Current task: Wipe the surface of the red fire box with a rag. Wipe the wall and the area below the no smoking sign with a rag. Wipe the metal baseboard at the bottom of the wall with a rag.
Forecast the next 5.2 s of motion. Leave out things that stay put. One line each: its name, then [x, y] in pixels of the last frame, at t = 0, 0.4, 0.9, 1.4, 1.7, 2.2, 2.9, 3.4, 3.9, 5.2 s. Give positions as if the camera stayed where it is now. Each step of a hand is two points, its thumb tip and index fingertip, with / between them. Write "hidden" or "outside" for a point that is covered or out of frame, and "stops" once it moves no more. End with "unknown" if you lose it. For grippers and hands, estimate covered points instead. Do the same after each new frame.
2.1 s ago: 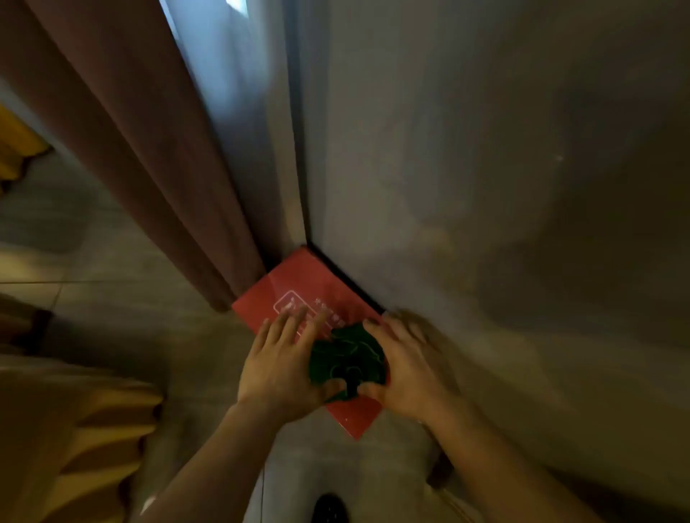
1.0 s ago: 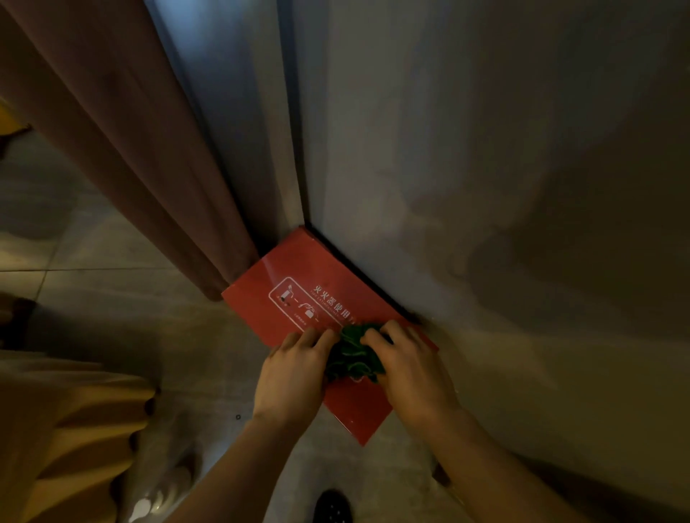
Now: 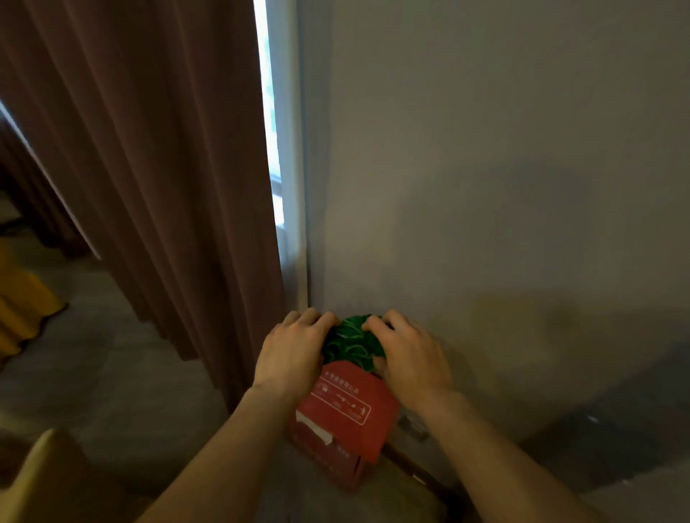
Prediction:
green rag: [351, 342] [384, 317] outside hidden hidden hidden outside outside outside outside
left hand: [324, 347]/[338, 319] [337, 322]/[363, 285] [651, 292]/outside unknown
right hand: [375, 355]/[365, 326] [421, 340]/[409, 293] outside unknown

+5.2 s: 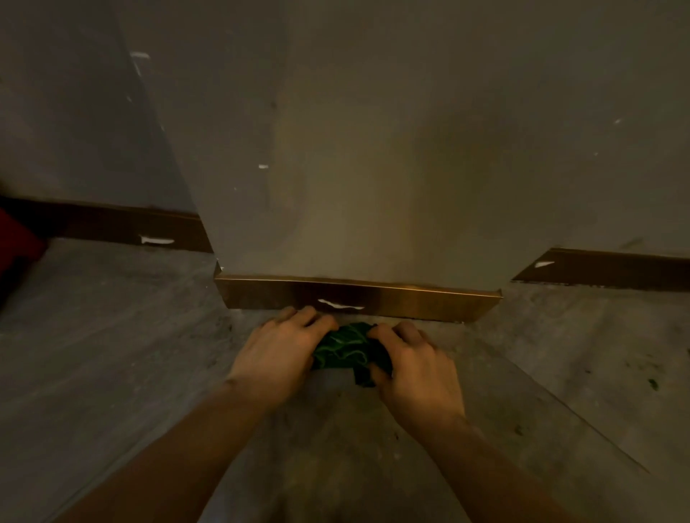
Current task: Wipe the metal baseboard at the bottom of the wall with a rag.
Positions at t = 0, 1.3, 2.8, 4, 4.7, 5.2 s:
green rag: [348, 348] [366, 339] [312, 317] [391, 325] [443, 347] [372, 359]
left hand: [319, 351]/[339, 321] [359, 381]/[349, 319] [347, 397]/[304, 330] [347, 395]/[303, 320] [346, 391]/[310, 318] [368, 405]/[350, 305]
right hand: [366, 364]/[366, 329] [359, 356]/[375, 312] [319, 322]/[308, 308] [412, 342]/[394, 317] [441, 363]/[440, 325] [382, 352]/[387, 317]

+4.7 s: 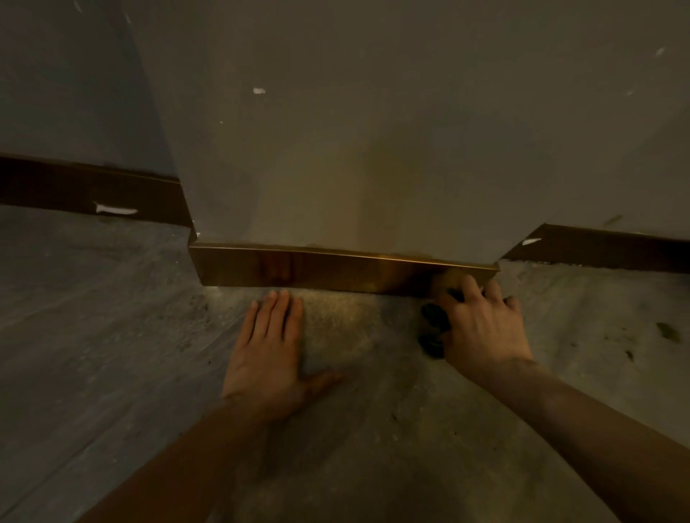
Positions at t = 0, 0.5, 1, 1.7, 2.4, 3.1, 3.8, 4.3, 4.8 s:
green rag: [442, 321] [374, 332] [369, 337] [462, 296] [632, 264] [571, 288] [527, 263] [517, 255] [548, 262]
left hand: [343, 370]/[299, 294] [370, 383]/[349, 273] [329, 335]/[341, 314] [425, 279]/[431, 266] [590, 249]/[599, 234] [554, 290]/[564, 270] [558, 331]/[499, 273] stops
right hand: [441, 337]/[438, 299] [384, 325]/[390, 286] [375, 353]/[364, 303] [479, 311]/[461, 262] [649, 278]/[637, 232] [584, 299]/[566, 271] [544, 286]/[531, 258] [535, 260]/[522, 252] [574, 270]/[561, 251]

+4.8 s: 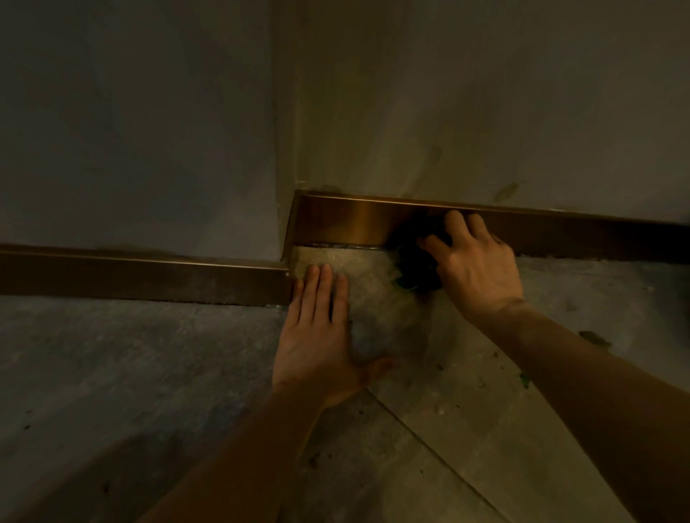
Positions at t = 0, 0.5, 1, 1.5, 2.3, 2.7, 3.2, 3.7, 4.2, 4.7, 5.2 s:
green rag: [418, 252] [456, 263] [454, 313] [390, 353] [157, 362] outside hidden outside outside outside outside
left hand: [399, 356]/[341, 269] [401, 357]/[343, 268] [420, 385]/[377, 269] [373, 368]/[377, 271] [59, 398]/[98, 331] outside unknown
right hand: [450, 263]/[435, 236] [476, 292]/[480, 255] [456, 313]/[470, 277] [394, 354]/[391, 323] [221, 374]/[168, 305] outside unknown

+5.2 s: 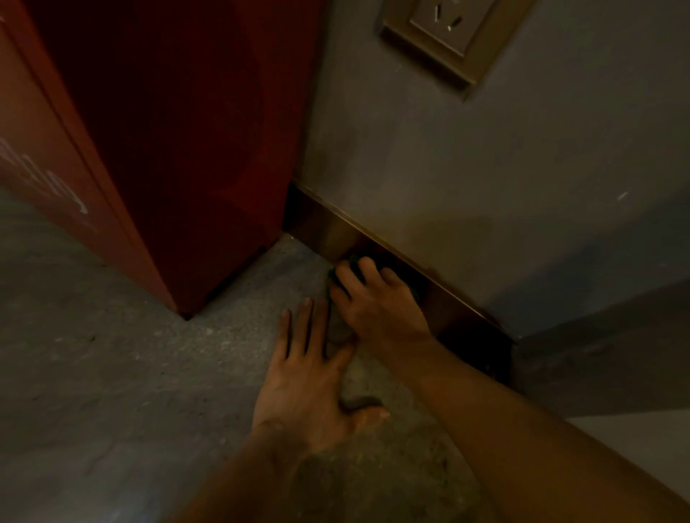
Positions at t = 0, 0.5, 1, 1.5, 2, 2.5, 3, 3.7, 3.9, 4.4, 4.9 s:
green rag: [356, 278] [374, 284] [407, 316] [423, 327] [422, 337] [372, 414] [388, 499] outside outside outside hidden
left hand: [387, 406]/[357, 332] [385, 410]/[357, 334] [385, 409]/[357, 331] [385, 407]/[358, 329] [385, 409]/[359, 327] [377, 507]/[350, 352] outside/[392, 420] outside outside outside unknown
right hand: [348, 296]/[344, 285] [375, 317]/[371, 300] [404, 336]/[398, 317] [428, 355]/[417, 341] [401, 358]/[398, 338] [374, 459]/[362, 376] outside/[404, 469] outside outside outside unknown

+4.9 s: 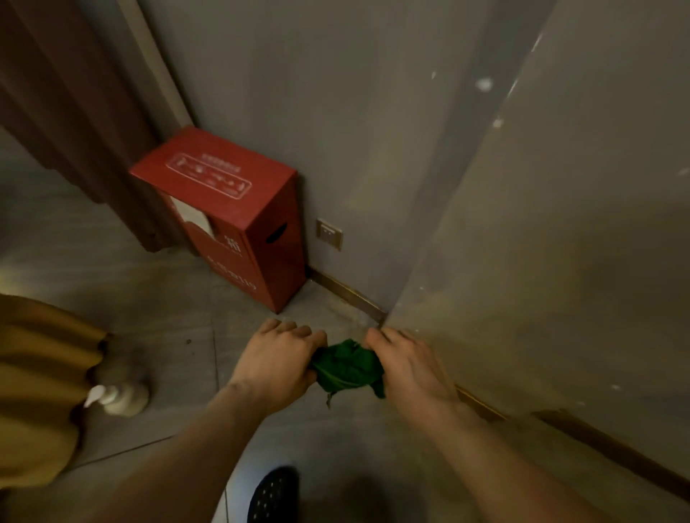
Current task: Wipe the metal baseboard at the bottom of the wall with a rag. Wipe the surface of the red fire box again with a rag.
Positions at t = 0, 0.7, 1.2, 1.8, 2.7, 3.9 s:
green rag: [347, 368] hidden hidden outside [209, 140] [224, 162]

